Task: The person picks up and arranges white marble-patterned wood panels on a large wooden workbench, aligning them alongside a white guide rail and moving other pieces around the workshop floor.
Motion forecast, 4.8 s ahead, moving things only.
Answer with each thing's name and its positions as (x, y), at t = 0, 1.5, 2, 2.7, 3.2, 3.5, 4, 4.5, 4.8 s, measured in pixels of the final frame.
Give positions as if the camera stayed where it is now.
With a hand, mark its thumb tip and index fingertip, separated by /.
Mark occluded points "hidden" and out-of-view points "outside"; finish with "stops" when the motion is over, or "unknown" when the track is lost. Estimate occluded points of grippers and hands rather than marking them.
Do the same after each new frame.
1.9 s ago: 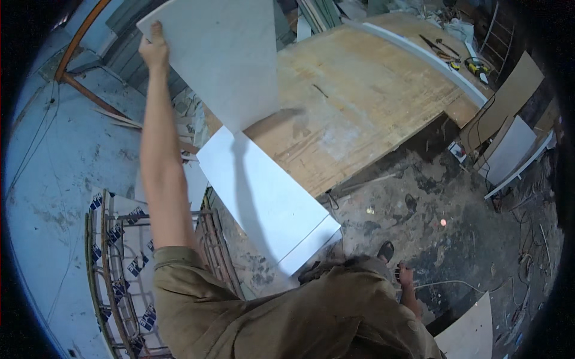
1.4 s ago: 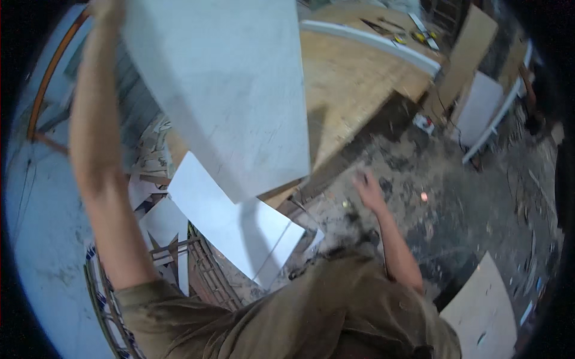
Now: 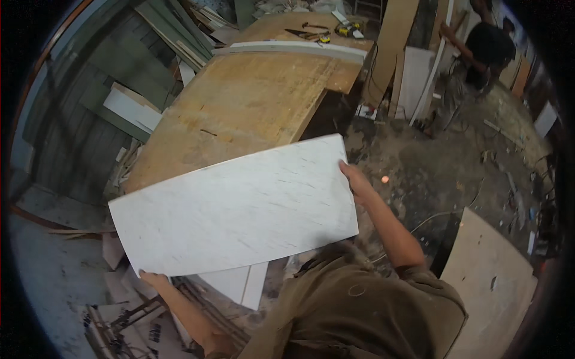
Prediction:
white marble-patterned panel: (238, 208) (305, 138) (284, 133) (274, 139) (284, 116) (288, 109) (290, 99) (290, 107) (290, 102)
left hand: (135, 263)/(141, 252) (296, 210)/(305, 209) (241, 192)/(242, 193) (244, 208)/(237, 209) (253, 182)/(245, 187) (256, 171)/(247, 178) (288, 111)/(273, 112) (290, 92)/(274, 92) (283, 93)/(267, 91)
right hand: (341, 158)/(329, 164) (320, 204)/(307, 209) (329, 221)/(327, 219) (309, 141)/(311, 148) (309, 118)/(315, 126) (314, 112)/(319, 118) (330, 96)/(319, 83) (330, 93)/(319, 81) (328, 98)/(318, 87)

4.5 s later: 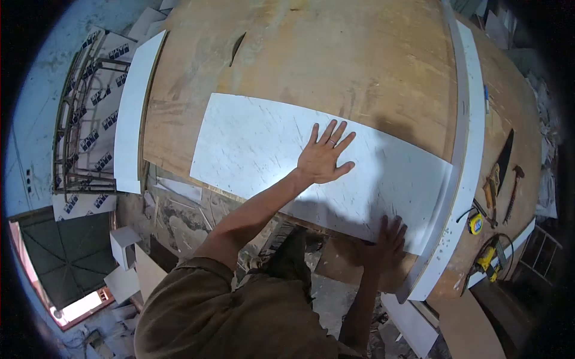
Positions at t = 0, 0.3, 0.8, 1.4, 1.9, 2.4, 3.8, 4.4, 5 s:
white marble-patterned panel: (319, 167) (330, 165) (355, 152) (331, 136) (357, 129) (358, 132) (365, 121) (363, 120) (367, 117)
left hand: (352, 163)/(351, 131) (354, 146)/(355, 115) (363, 130)/(362, 99) (372, 119)/(371, 90) (366, 103)/(367, 77) (348, 101)/(347, 72) (348, 93)/(350, 68) (346, 90)/(349, 66) (349, 85)/(350, 63)
right hand: (358, 231)/(385, 213) (348, 228)/(377, 207) (359, 215)/(386, 193) (367, 205)/(395, 182) (367, 192)/(396, 170) (352, 191)/(381, 174) (352, 180)/(381, 165) (347, 182)/(380, 160) (350, 180)/(385, 157)

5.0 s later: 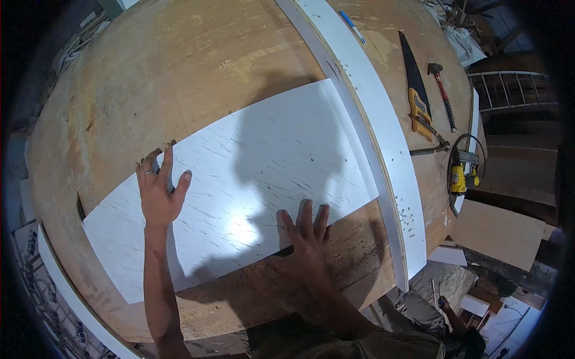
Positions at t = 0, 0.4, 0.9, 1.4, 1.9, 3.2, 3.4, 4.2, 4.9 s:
white marble-patterned panel: (232, 188) (232, 184) (231, 179) (229, 176) (229, 172) (228, 168) (230, 168) (228, 164) (227, 163)
right hand: (270, 254)/(282, 209) (268, 252)/(280, 206) (264, 251)/(277, 205) (263, 249)/(274, 200) (261, 246)/(274, 196) (265, 235)/(280, 180) (271, 235)/(283, 181) (266, 233)/(283, 182) (264, 230)/(283, 178)

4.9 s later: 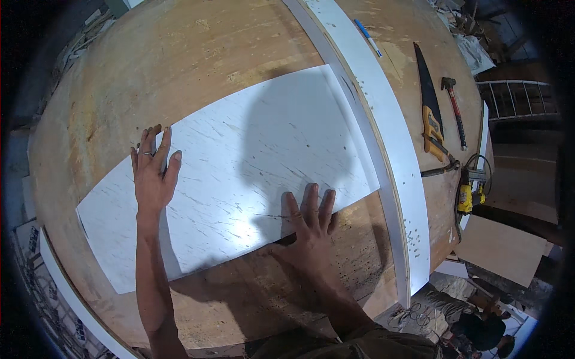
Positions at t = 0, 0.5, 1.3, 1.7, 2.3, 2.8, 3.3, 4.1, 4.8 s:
white marble-patterned panel: (230, 174) (229, 172) (228, 171) (229, 171) (193, 180) (183, 183) (218, 160) (220, 158) (212, 159)
right hand: (267, 245)/(289, 193) (267, 239)/(287, 190) (269, 235)/(287, 187) (267, 233)/(288, 185) (277, 221)/(293, 170) (277, 217)/(292, 164) (261, 223)/(282, 171) unknown

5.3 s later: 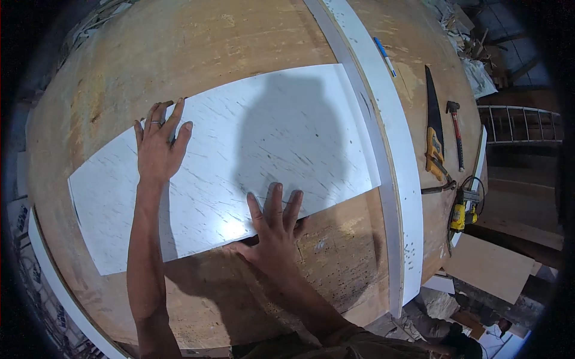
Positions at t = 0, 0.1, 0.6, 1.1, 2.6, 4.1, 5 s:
white marble-patterned panel: (225, 162) (225, 162) (222, 162) (221, 161) (227, 156) (212, 160) (216, 157)
right hand: (228, 246)/(248, 193) (226, 245)/(250, 193) (230, 241)/(250, 191) (231, 236)/(251, 188) (201, 237)/(225, 188) (296, 209)/(298, 159) (294, 214)/(297, 158)

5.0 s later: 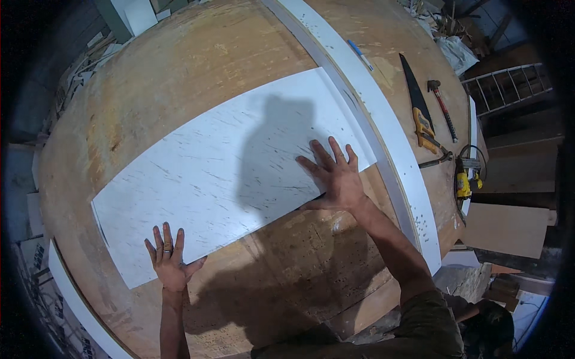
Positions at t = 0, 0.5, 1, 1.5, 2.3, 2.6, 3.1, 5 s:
white marble-patterned panel: (232, 169) (234, 170) (187, 193) (189, 195) (230, 164) stops
left hand: (205, 255)/(179, 225) (208, 254)/(182, 224) (212, 252)/(184, 222) (216, 255)/(189, 225) (200, 255)/(176, 222) (200, 250)/(176, 220) (201, 245)/(178, 214) (198, 247)/(172, 216)
right hand: (308, 208)/(302, 158) (313, 206)/(306, 156) (286, 132)/(287, 109) (248, 100)/(245, 88) (288, 204)/(278, 160) (296, 210)/(287, 167) (301, 202)/(292, 160) (315, 190)/(311, 144)

